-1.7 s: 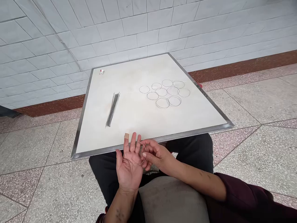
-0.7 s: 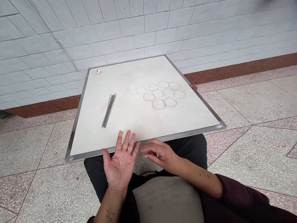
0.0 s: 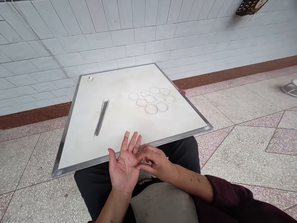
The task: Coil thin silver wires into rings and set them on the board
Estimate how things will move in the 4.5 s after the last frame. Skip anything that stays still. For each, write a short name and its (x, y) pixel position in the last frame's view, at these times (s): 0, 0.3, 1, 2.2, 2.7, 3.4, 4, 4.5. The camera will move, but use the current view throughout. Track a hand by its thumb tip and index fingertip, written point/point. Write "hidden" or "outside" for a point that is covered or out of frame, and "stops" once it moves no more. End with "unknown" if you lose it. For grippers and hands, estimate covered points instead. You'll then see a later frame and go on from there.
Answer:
thin silver wire ring: (131, 157) (131, 157) (135, 153) (135, 165) (134, 160) (141, 166) (134, 166) (128, 166)
left hand: (110, 146)/(128, 132) (110, 145)/(129, 133) (120, 152)/(126, 143) (125, 157)/(123, 158) (126, 160)/(125, 161) (130, 166)/(132, 171) (124, 166)/(124, 165) (117, 163)/(116, 160)
right hand: (137, 169)/(139, 162) (139, 168)/(137, 166) (140, 167)/(138, 166) (144, 168)/(140, 170) (145, 168)/(143, 163) (135, 162)/(133, 161) (137, 153)/(137, 153) (135, 157)/(138, 160)

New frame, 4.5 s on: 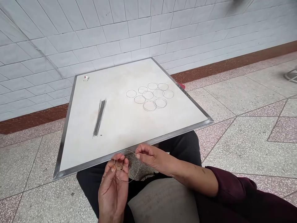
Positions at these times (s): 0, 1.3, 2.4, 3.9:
thin silver wire ring: (127, 166) (129, 148) (126, 149) (138, 125)
left hand: (115, 164)/(114, 161) (125, 158)/(123, 160) (126, 160)/(123, 160) (138, 127)/(137, 129)
right hand: (134, 157)/(137, 159) (132, 165)/(135, 163) (134, 161)/(136, 161) (147, 125)/(148, 126)

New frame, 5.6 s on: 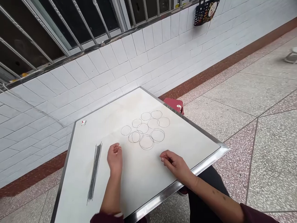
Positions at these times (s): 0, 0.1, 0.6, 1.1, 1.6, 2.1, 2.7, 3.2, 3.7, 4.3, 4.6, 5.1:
thin silver wire: hidden hidden hidden hidden (100, 174) (94, 192) (125, 200) (129, 211) (124, 194) outside outside outside
right hand: (163, 159)/(161, 160) (162, 159)/(161, 160) (148, 168)/(147, 167) (101, 171)/(99, 173) (98, 176)/(103, 177) (101, 191)/(100, 194) (128, 190)/(129, 190) (133, 194)/(133, 200) (132, 187)/(134, 185) (129, 222)/(129, 219) outside (131, 217)/(128, 208)

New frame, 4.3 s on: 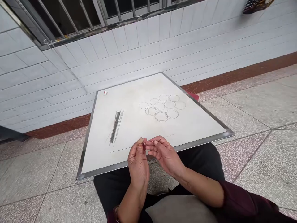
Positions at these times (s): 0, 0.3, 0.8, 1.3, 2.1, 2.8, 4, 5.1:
thin silver wire: (144, 144) (141, 146) (145, 146) (142, 143) (144, 155) (147, 172) (143, 176) hidden
left hand: (139, 144)/(140, 141) (136, 146)/(135, 142) (136, 145)/(136, 141) (131, 145)/(130, 140) (134, 149)/(133, 141) (136, 164)/(145, 168) unknown
right hand: (154, 141)/(152, 142) (153, 142)/(150, 144) (156, 138)/(153, 136) (156, 138)/(151, 134) (154, 144)/(145, 137) (152, 160)/(138, 153) (147, 166)/(135, 162) (149, 172)/(141, 171)

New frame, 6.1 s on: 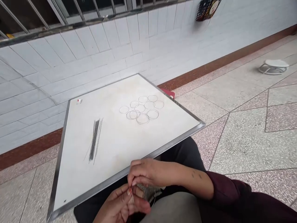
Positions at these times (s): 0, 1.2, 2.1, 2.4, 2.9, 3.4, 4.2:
thin silver wire: (143, 195) (147, 196) (145, 186) (146, 185) (143, 182) (140, 181) (132, 174)
left hand: (132, 186)/(140, 192) (138, 186)/(143, 189) (138, 184)/(138, 184) (140, 185)/(141, 188) (137, 185)/(137, 184) (134, 187)/(134, 189) (128, 183)/(129, 185)
right hand: (133, 185)/(129, 188) (136, 180)/(133, 186) (133, 168)/(138, 174) (134, 171)/(140, 178) (134, 167)/(135, 173) (133, 165)/(136, 169) (137, 154)/(137, 165)

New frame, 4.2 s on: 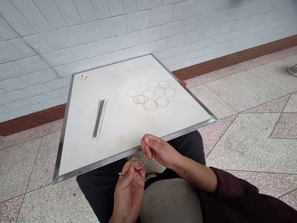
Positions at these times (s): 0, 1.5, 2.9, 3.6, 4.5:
thin silver wire: (138, 156) (131, 151) (136, 164) (139, 167) (147, 178)
left hand: (132, 164)/(133, 165) (126, 158)/(122, 158) (127, 162)/(129, 162) (134, 166)/(133, 167) (141, 175)/(142, 171)
right hand: (145, 137)/(143, 148) (137, 166)/(140, 162) (143, 159)/(146, 155) (140, 156)/(141, 157) (142, 167)/(136, 171)

